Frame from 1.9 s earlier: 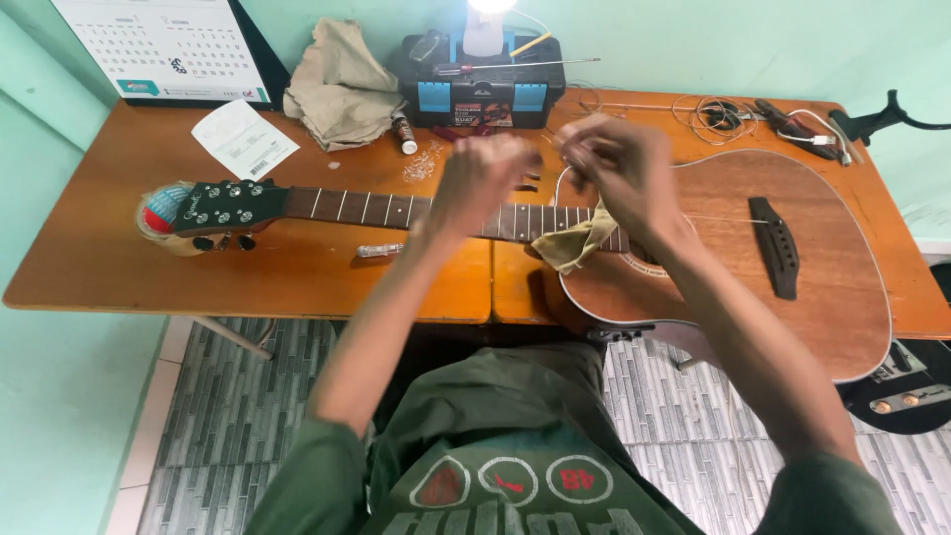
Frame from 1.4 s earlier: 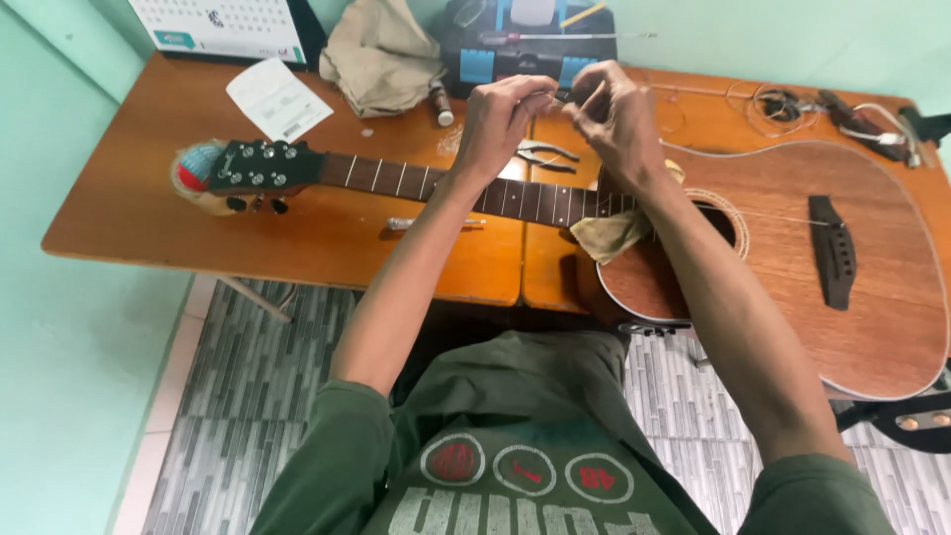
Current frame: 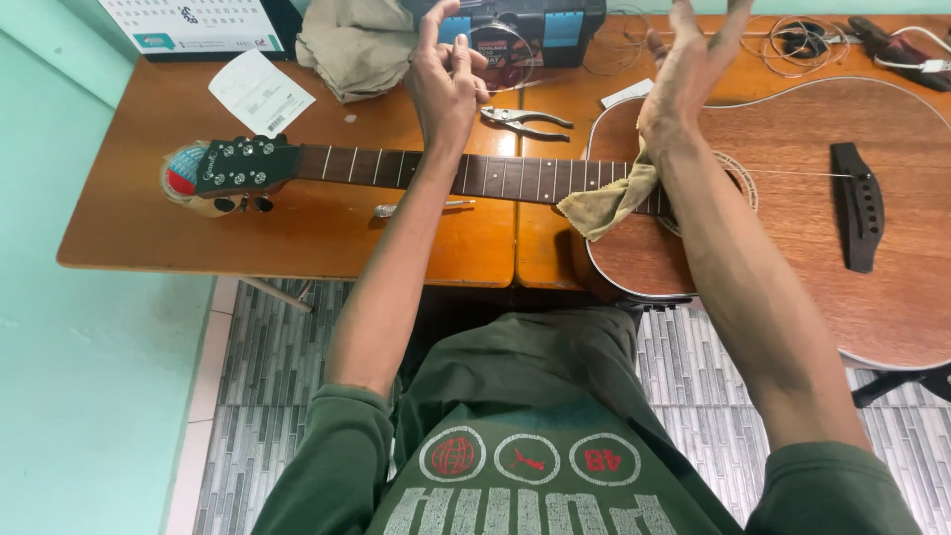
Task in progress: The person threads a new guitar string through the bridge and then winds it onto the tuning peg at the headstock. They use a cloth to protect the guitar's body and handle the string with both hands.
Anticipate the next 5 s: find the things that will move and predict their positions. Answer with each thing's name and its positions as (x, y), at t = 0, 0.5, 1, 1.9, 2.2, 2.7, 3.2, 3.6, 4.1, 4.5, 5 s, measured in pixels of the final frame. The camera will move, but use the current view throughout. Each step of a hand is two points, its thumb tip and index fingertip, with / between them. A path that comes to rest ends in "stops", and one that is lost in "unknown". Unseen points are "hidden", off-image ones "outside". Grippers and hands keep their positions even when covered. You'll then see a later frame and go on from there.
coiled metal guitar string: (501, 56) (525, 89) (535, 73) (549, 57) (557, 61) (557, 61) (557, 63) (552, 71) (535, 60) (546, 61) (548, 48)
left hand: (459, 37)/(457, 4) (499, 77)/(517, 74) (516, 53)/(529, 65) (536, 67)/(543, 61) (551, 89)/(559, 89) (557, 99)/(562, 94) (550, 88)/(566, 87) (555, 90)/(553, 87) (510, 45)/(508, 16) (517, 53)/(525, 43) (506, 77)/(539, 61)
right hand: (673, 4)/outside (535, 81)/(533, 93) (559, 50)/(569, 52) (558, 53)/(561, 43) (566, 40)/(602, 49) (599, 56)/(598, 75) (604, 67)/(591, 81) (582, 69)/(575, 80) (586, 50)/(568, 54) (590, 60)/(576, 34) (558, 43)/(566, 44)

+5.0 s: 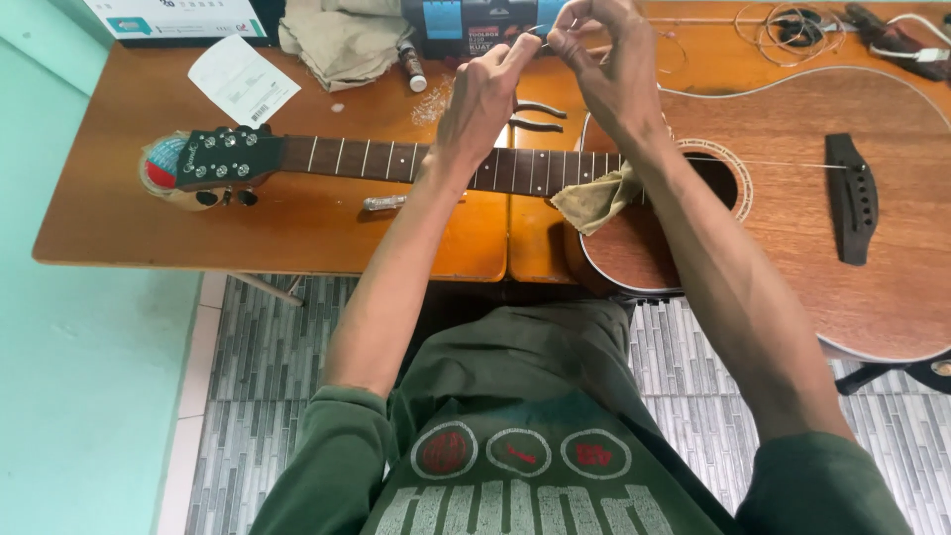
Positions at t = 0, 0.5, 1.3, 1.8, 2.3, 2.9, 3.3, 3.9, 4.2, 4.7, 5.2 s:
coiled metal guitar string: (541, 36) (555, 23) (576, 28) (543, 51) (523, 37) (522, 46) (507, 33) (508, 21) (517, 30) (527, 39) (536, 25)
left hand: (497, 66)/(531, 49) (513, 52)/(517, 44) (511, 55)/(551, 46) (515, 31)/(527, 33) (503, 26)/(516, 25) (500, 29)/(510, 27) (487, 26)/(497, 25) (488, 20)/(500, 24) (482, 14)/(498, 15) (498, 29)/(510, 26) (526, 47)/(533, 50)
right hand: (551, 30)/(559, 31) outside outside outside/(582, 16) (549, 62)/(547, 55) (528, 80)/(539, 62) (504, 95)/(490, 62) (496, 110)/(508, 98) (597, 5)/(558, 31) (558, 43)/(561, 42) (544, 41)/outside

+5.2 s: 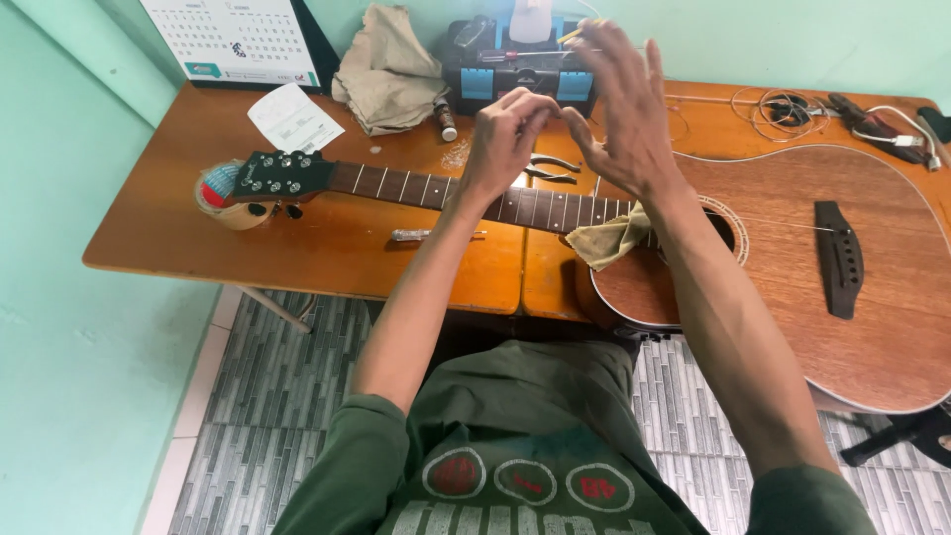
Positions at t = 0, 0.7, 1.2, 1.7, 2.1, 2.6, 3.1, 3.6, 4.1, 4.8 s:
coiled metal guitar string: (562, 92) (571, 85) (564, 85) (534, 102) (537, 98) (561, 85) (561, 83) (556, 111) (557, 107) (549, 93)
left hand: (552, 109)/(557, 112) (531, 118)/(546, 71) (529, 95)/(543, 97) (513, 87)/(528, 84) (513, 85)/(531, 85) (522, 94)/(543, 112) (521, 93)/(535, 97) (535, 99)/(549, 110) (544, 106)/(548, 123) (533, 95)/(540, 116)
right hand: (568, 104)/(577, 41) (600, 82)/(587, 83) (613, 82)/(599, 71) (553, 124)/(544, 125) (564, 125)/(555, 130) (612, 76)/(606, 70) (614, 76)/(597, 54) (578, 115)/(562, 122) (562, 113)/(571, 74) (587, 113)/(557, 100)

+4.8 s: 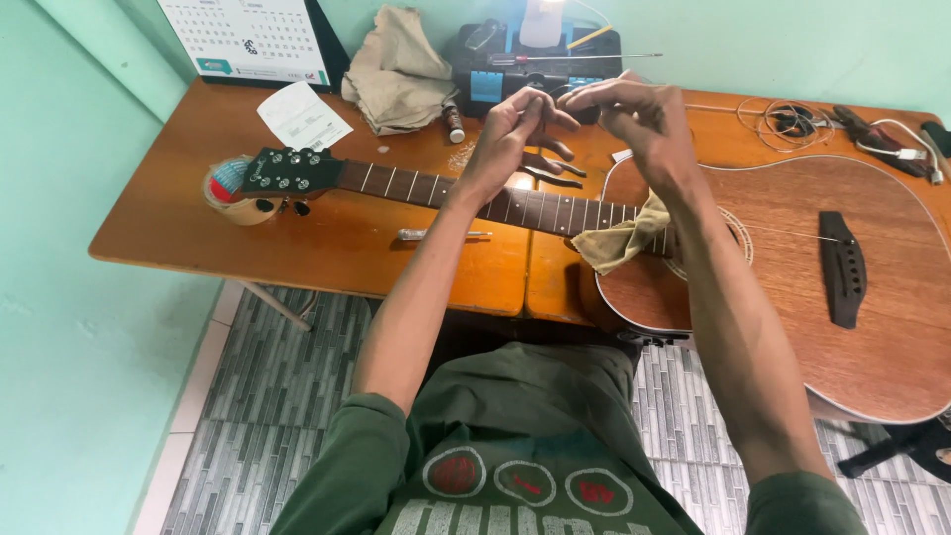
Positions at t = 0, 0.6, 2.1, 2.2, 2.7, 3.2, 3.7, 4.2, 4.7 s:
coiled metal guitar string: (562, 98) (537, 81) (546, 101) (550, 110) (593, 95) (590, 116) (587, 124) (585, 125) (571, 103)
left hand: (545, 99)/(552, 120) (534, 90)/(543, 106) (567, 140)/(577, 132) (562, 135)/(571, 125) (562, 128)/(570, 131) (563, 124)/(562, 125) (567, 140)/(555, 113) (568, 139)/(555, 114) (529, 90)/(543, 105)
right hand: (598, 119)/(570, 105) (556, 78)/(548, 80) (582, 115)/(587, 65) (574, 135)/(575, 84) (653, 74)/(634, 74) (641, 107)/(621, 115) (601, 175)/(602, 172) (617, 203)/(606, 194) (595, 72)/(628, 23)

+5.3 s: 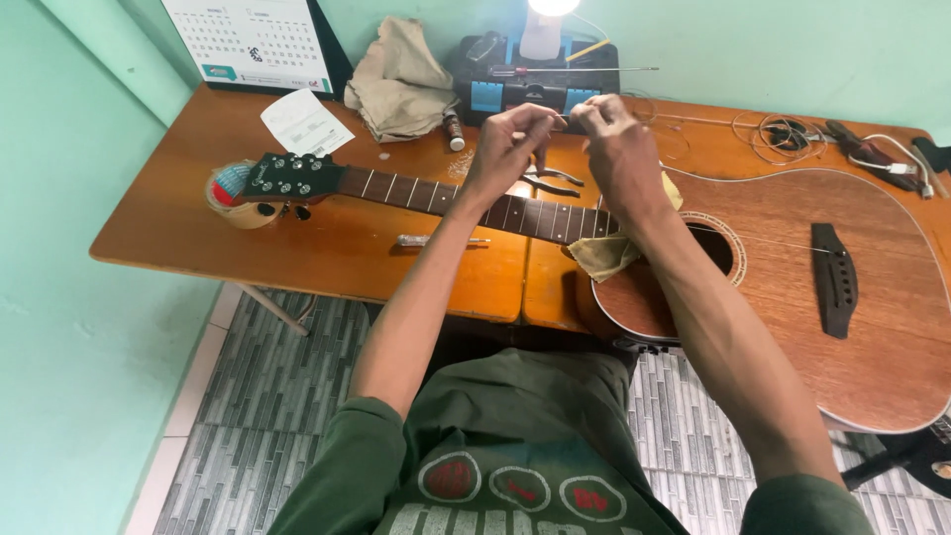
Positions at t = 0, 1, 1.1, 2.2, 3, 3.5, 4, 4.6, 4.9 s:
coiled metal guitar string: (565, 116) (566, 128) (566, 131) (567, 129) (558, 116) (596, 101) (589, 102) (587, 95) (587, 109)
left hand: (556, 127)/(566, 128) (573, 148)/(577, 137) (574, 152)/(578, 143) (544, 116)/(547, 114) (532, 108)/(533, 107) (569, 151)/(561, 100) (548, 128)/(547, 104) (540, 124)/(549, 89) (554, 133)/(565, 119)
right hand: (599, 121)/(577, 111) (592, 104)/(540, 107) (591, 106)/(540, 109) (596, 104)/(591, 104) (595, 102)/(579, 120) (650, 84)/(639, 93) (643, 97)/(632, 94) (651, 84)/(650, 72) (625, 91)/(633, 105)

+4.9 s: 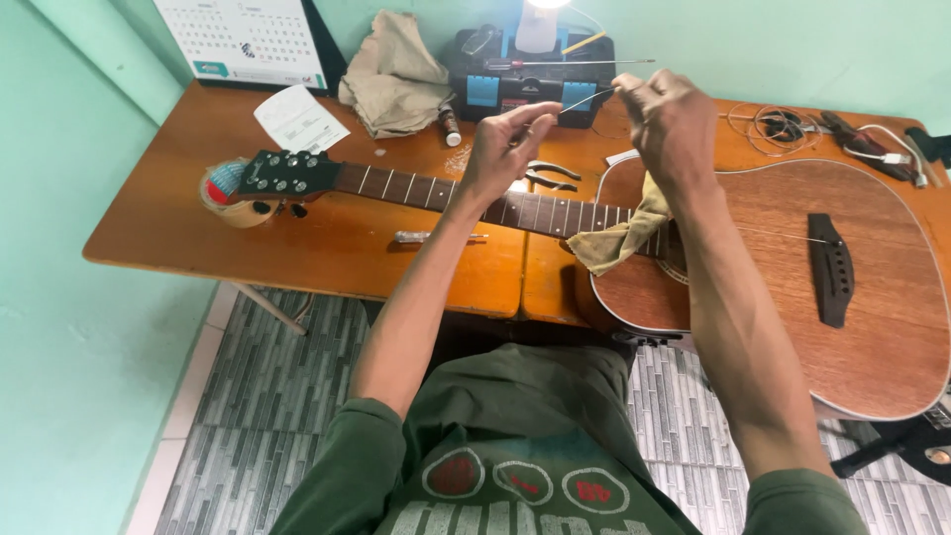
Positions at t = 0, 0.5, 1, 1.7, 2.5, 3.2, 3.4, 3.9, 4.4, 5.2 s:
coiled metal guitar string: (585, 101) (584, 89) (586, 84) (575, 81) (554, 69) (549, 92) (552, 97) (557, 120) (526, 118) (557, 141)
left hand: (553, 126)/(564, 112) (540, 113)/(550, 111) (527, 108)/(534, 84) (539, 87)/(544, 98) (517, 72)/(535, 72) (525, 99)/(540, 99) (518, 115)/(532, 110) (559, 128)/(557, 131) (519, 119)/(525, 130) (572, 152)/(570, 145)
right hand: (623, 83)/(631, 97) (654, 68)/(638, 66) (680, 77)/(658, 67) (615, 99)/(614, 77) (571, 90)/(604, 29) (614, 66)/(570, 52) (685, 29)/(575, 56) (579, 72)/(548, 121) (534, 140)/(527, 87) (560, 99)/(515, 131)

